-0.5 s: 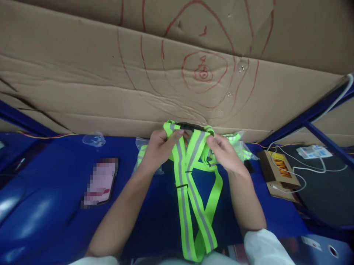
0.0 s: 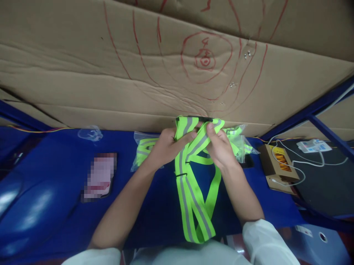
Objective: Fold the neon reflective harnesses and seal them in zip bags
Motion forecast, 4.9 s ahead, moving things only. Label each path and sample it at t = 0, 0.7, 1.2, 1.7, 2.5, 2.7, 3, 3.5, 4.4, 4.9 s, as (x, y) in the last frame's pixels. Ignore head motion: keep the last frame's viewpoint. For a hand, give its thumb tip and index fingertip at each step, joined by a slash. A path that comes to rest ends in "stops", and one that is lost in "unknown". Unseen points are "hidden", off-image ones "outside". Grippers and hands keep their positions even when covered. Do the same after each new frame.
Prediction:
neon green reflective harness: (192, 162) (194, 162) (197, 163) (192, 160) (194, 164) (195, 166) (198, 168) (190, 174) (194, 168) (192, 168)
left hand: (197, 134)/(200, 128) (206, 141)/(205, 132) (205, 145)/(206, 136) (196, 141)/(194, 114) (199, 137)/(203, 134) (199, 138)/(200, 132) (206, 139)/(206, 137) (195, 136)/(200, 134) (207, 149)/(210, 149) (190, 123)/(201, 131)
right hand: (206, 123)/(191, 127) (206, 128)/(202, 131) (214, 117)/(208, 120) (212, 120)/(208, 120) (200, 126)/(197, 128) (200, 135)/(196, 132) (197, 131)/(196, 128) (213, 142)/(192, 131) (198, 130)/(202, 129) (206, 137)/(186, 127)

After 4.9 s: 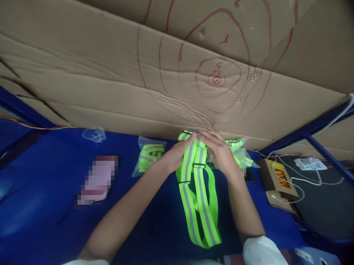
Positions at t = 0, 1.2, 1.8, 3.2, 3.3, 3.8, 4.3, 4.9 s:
neon green reflective harness: (196, 177) (199, 164) (204, 162) (201, 152) (199, 151) (189, 146) (197, 152) (203, 151)
left hand: (199, 133)/(207, 141) (189, 127)/(199, 127) (199, 157)/(206, 140) (203, 156)/(207, 148) (200, 148)/(207, 143) (193, 143)/(191, 123) (203, 165)/(203, 131) (202, 167)/(206, 151)
right hand: (211, 147)/(194, 135) (210, 146)/(200, 138) (211, 143)/(206, 134) (206, 140)/(207, 129) (208, 140)/(210, 128) (210, 144)/(209, 123) (203, 134)/(198, 134) (207, 144)/(210, 130)

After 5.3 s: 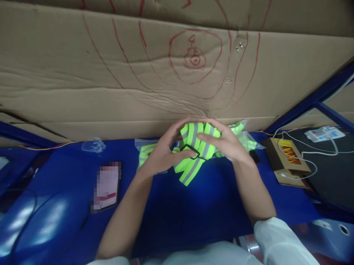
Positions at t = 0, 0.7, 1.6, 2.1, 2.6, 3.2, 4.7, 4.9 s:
neon green reflective harness: (195, 147) (190, 157) (190, 164) (182, 155) (181, 159) (197, 147) (194, 164) (193, 161)
left hand: (197, 154)/(191, 118) (191, 160)/(193, 127) (195, 154)/(207, 145) (184, 136)/(183, 132) (185, 130)/(177, 124) (206, 153)/(204, 136) unknown
right hand: (196, 136)/(195, 122) (194, 139)/(191, 126) (193, 126)/(194, 134) (184, 150)/(183, 137) (179, 151)/(174, 130) (194, 128)/(201, 116) (210, 156)/(192, 151) (207, 175)/(187, 144)

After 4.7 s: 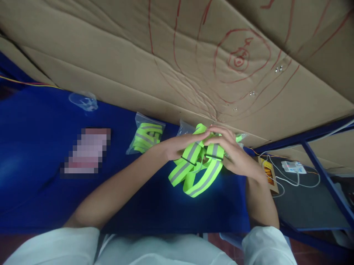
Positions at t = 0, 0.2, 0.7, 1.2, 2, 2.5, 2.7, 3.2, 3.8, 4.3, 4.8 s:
neon green reflective harness: (200, 158) (202, 155) (199, 139) (205, 142) (202, 138) (203, 138) (208, 132) (191, 128) (225, 168) (227, 179) (220, 175)
clear plastic zip bag: (186, 130) (186, 130) (186, 130) (186, 130) (186, 130) (186, 130) (186, 130) (186, 130) (186, 130) (202, 142) (193, 148)
right hand: (217, 155)/(204, 145) (212, 171)/(205, 136) (201, 131)/(207, 119) (210, 130)/(220, 123) (202, 133)/(206, 119) (201, 138)/(207, 124) (214, 127)/(223, 115) (196, 141)/(186, 129) (232, 176)/(224, 152) (230, 178)/(227, 171) (222, 173)/(221, 166)

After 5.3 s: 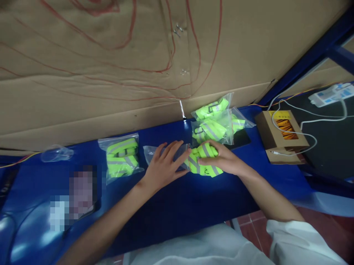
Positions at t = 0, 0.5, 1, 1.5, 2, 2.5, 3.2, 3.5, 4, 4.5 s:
neon green reflective harness: (204, 160) (200, 158) (201, 158) (198, 165) (200, 160) (201, 159) (200, 163) (196, 161) (195, 164) (194, 166)
clear plastic zip bag: (165, 157) (165, 155) (165, 162) (167, 165) (167, 165) (167, 169) (171, 172) (165, 161) (172, 173) (176, 181)
left hand: (186, 167)/(190, 150) (192, 169)/(201, 152) (192, 169)/(199, 152) (196, 182)/(196, 150) (197, 168)/(208, 153) (195, 174)/(201, 162) (187, 174)/(190, 153) (193, 179)/(189, 153) (198, 185)/(191, 152) (200, 184)/(194, 154)
right hand: (198, 162)/(201, 151) (196, 162)/(200, 145) (199, 154)/(200, 147) (196, 172)/(198, 151) (198, 160)/(203, 145) (200, 155)/(200, 146) (197, 165)/(199, 148) (195, 163)/(201, 146) (196, 165)/(200, 150) (193, 162)/(197, 151)

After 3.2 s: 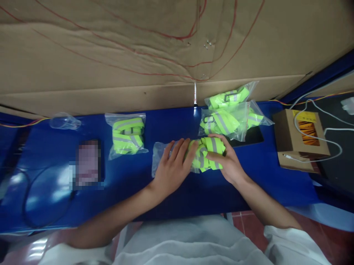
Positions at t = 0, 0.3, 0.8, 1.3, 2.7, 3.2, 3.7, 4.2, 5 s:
neon green reflective harness: (207, 154) (203, 151) (202, 154) (200, 155) (194, 161) (202, 162) (195, 168) (204, 147) (196, 154)
clear plastic zip bag: (174, 158) (170, 146) (176, 158) (179, 167) (169, 164) (178, 166) (176, 176) (188, 154) (181, 160)
left hand: (191, 162)/(197, 142) (197, 169)/(197, 142) (202, 175)/(199, 141) (204, 175)/(201, 143) (199, 173)/(196, 137) (209, 171)/(214, 136) (202, 160)/(210, 126) (206, 158)/(200, 133) (205, 162)/(198, 147)
right hand: (204, 155)/(209, 138) (203, 152)/(210, 136) (204, 154)/(209, 140) (200, 152)/(205, 141) (198, 154)/(193, 154) (211, 146)/(204, 150) (204, 157)/(195, 151) (214, 141)/(214, 134) (204, 149)/(196, 141)

